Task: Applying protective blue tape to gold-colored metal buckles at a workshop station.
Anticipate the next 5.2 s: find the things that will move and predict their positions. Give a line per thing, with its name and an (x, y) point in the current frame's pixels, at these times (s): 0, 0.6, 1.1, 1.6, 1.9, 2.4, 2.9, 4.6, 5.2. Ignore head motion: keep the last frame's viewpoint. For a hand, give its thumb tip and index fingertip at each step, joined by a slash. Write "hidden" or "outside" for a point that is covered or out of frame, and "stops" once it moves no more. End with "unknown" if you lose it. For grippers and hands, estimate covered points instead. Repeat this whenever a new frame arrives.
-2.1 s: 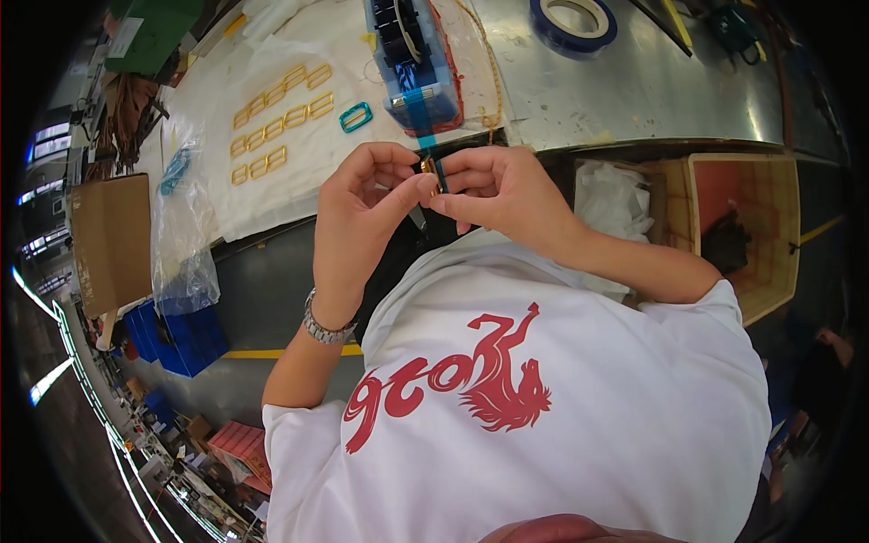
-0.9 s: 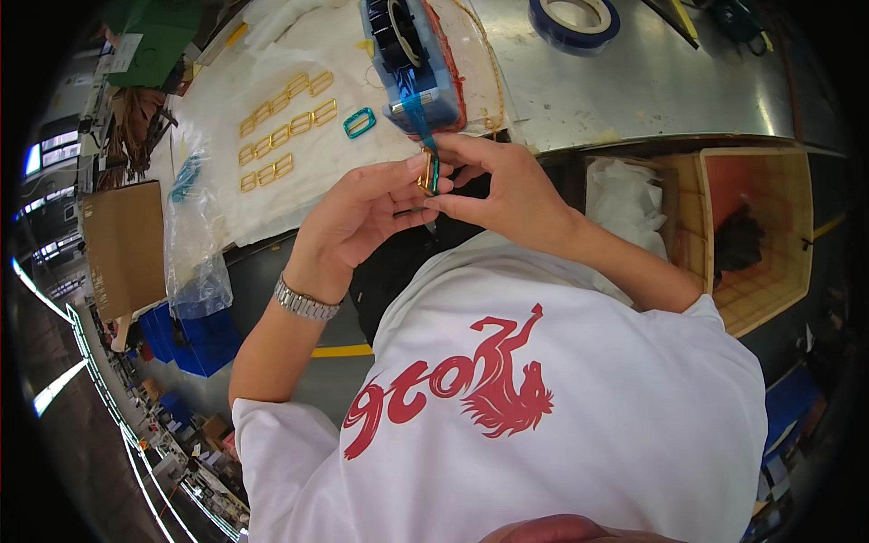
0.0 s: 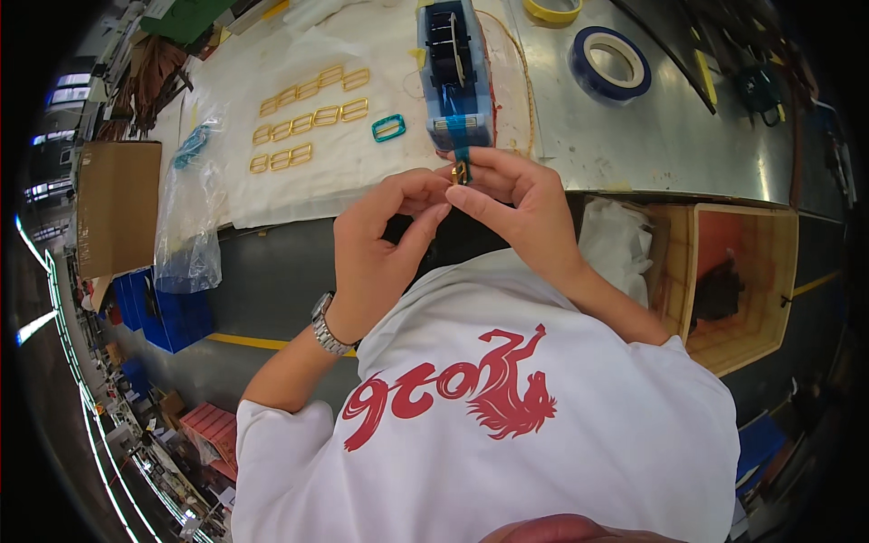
gold metal buckle: (459, 174) (461, 188) (457, 181) (452, 166) (456, 157) (462, 152) (441, 212) (479, 230) (422, 248)
blue tape strip: (460, 149) (460, 159) (455, 146) (453, 133) (455, 132) hidden hidden hidden hidden
left hand: (443, 208)/(440, 185) (449, 197)/(451, 193) (448, 163)/(438, 180) (446, 141)/(427, 160) (422, 139)/(429, 152) (453, 179)/(458, 139) (433, 233)/(430, 197) (474, 247)/(476, 216) (423, 266)/(421, 233)
right hand: (456, 190)/(455, 160) (462, 213)/(449, 192) (459, 211)/(458, 164) (447, 187)/(446, 149) (450, 180)/(448, 149) (452, 166)/(447, 153) (464, 202)/(447, 194) (468, 223)/(477, 226) (418, 260)/(419, 257)

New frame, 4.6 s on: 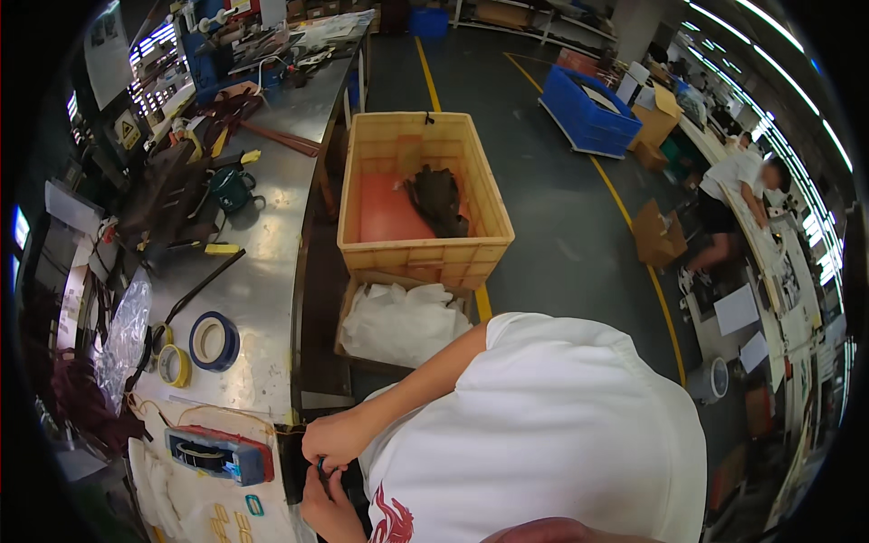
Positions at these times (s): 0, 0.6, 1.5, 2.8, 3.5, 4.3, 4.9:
gold metal buckle: (323, 468) (341, 506) (250, 508) stops
gold metal buckle: outside outside outside outside (289, 491) stops
blue tape strip: hidden hidden hidden (237, 467) (269, 478) stops
left hand: (336, 473)/(316, 468) (358, 508)/(330, 506) (262, 509)/(244, 509) outside (280, 495)/(290, 494) (282, 487)/(293, 489) (292, 487)/(290, 480)
right hand: (330, 470)/(334, 464) (356, 509)/(356, 508) (335, 486)/(335, 491) (230, 470)/(236, 462) (300, 476)/(297, 486) (299, 490)/(299, 490) (302, 488)/(295, 488)

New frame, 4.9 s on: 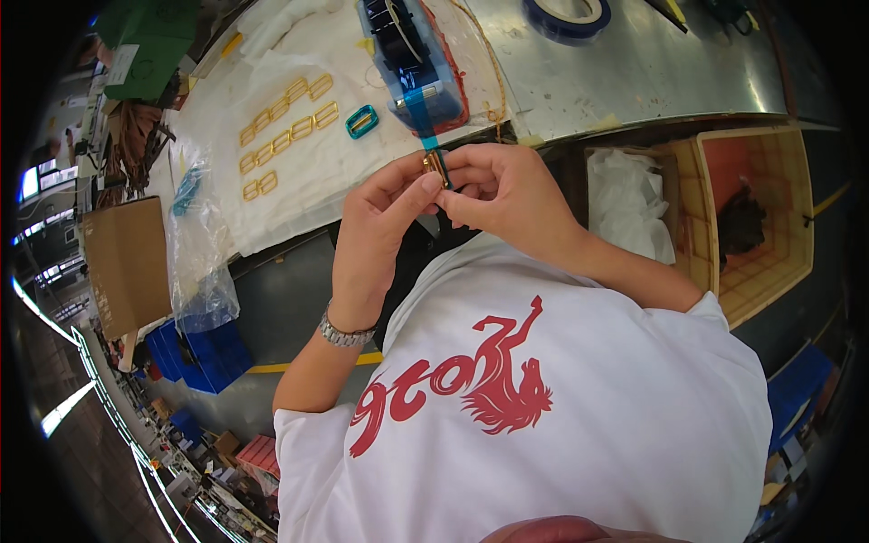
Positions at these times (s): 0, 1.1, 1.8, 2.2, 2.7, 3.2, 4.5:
gold metal buckle: (436, 170) (424, 161) (426, 151) (429, 163) (431, 158) (423, 149) (436, 157)
blue tape strip: (428, 137) (417, 119) (422, 119) (425, 129) (424, 124) (419, 114) (429, 130)
left hand: (432, 176)/(438, 162) (404, 138)/(427, 151) (423, 189)/(415, 164) (429, 192)/(423, 173) (427, 147)/(431, 165) (414, 129)/(406, 158) (428, 185)/(424, 149)
right hand: (442, 197)/(431, 178) (431, 197)/(417, 147) (425, 180)/(419, 142) (427, 189)/(426, 162) (443, 205)/(432, 185) (426, 180)/(421, 121) (431, 173)/(429, 160)

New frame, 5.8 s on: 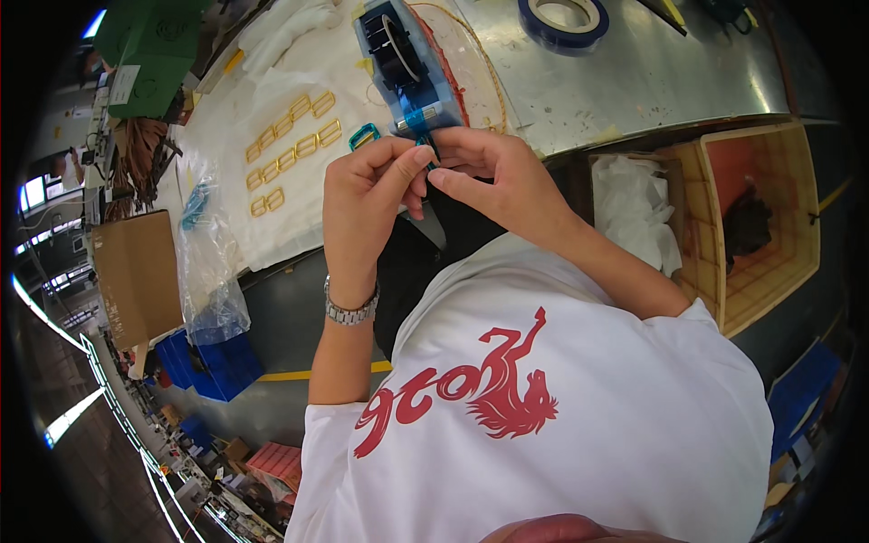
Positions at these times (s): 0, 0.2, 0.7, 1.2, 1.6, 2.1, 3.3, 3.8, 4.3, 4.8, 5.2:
gold metal buckle: (428, 149) (430, 149) (440, 207) (430, 222) (412, 220) (408, 209) (364, 136) stops
gold metal buckle: (274, 200) (274, 200) (274, 200) (274, 200) (274, 200) (274, 200) (274, 190) (304, 197) (436, 205) (445, 199) (444, 199)
blue tape strip: (420, 128) (420, 128) hidden hidden hidden hidden (425, 98) (431, 167) (435, 163) (432, 161) (430, 158)
left hand: (422, 149)/(431, 159) (423, 145)/(432, 160) (423, 215)/(426, 210) (411, 220)/(419, 233) (386, 222)/(403, 229) (398, 226)/(387, 196) (277, 197)/(275, 190) (289, 196)/(301, 194) (421, 193)/(427, 202) (436, 184)/(438, 194) (438, 200)/(440, 183)
right hand: (439, 172)/(427, 160) (430, 167)/(426, 164) (456, 230)/(444, 188) (435, 244)/(411, 205) (406, 218)/(409, 228) (411, 204)/(410, 215) (419, 99)/(429, 96) (437, 181)/(449, 184) (463, 210)/(447, 203) (451, 224)/(440, 209) (445, 227)/(442, 208)

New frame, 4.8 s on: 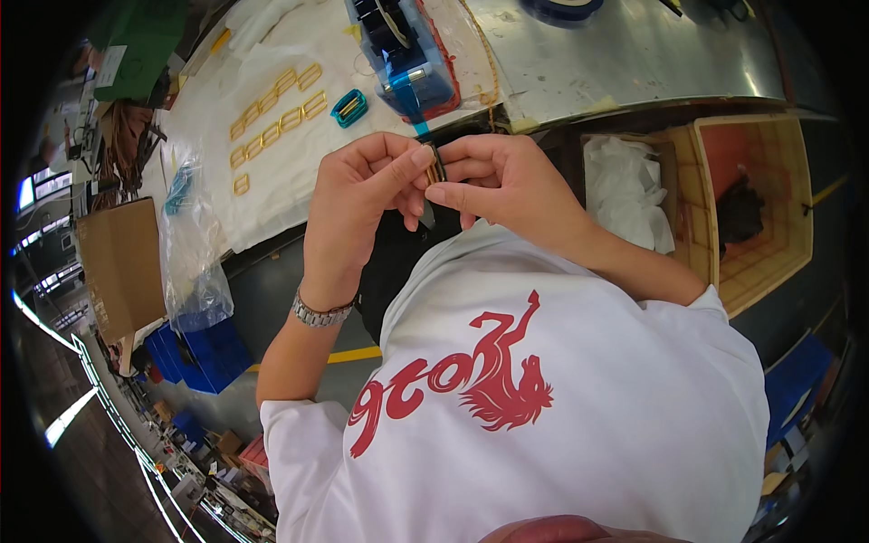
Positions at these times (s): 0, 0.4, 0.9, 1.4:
left hand: (424, 149)/(426, 162) (425, 167)/(427, 152) (417, 159)/(431, 153) (405, 135)/(427, 147)
right hand: (440, 191)/(428, 177) (433, 194)/(430, 177) (437, 189)/(438, 171) (436, 187)/(424, 119)

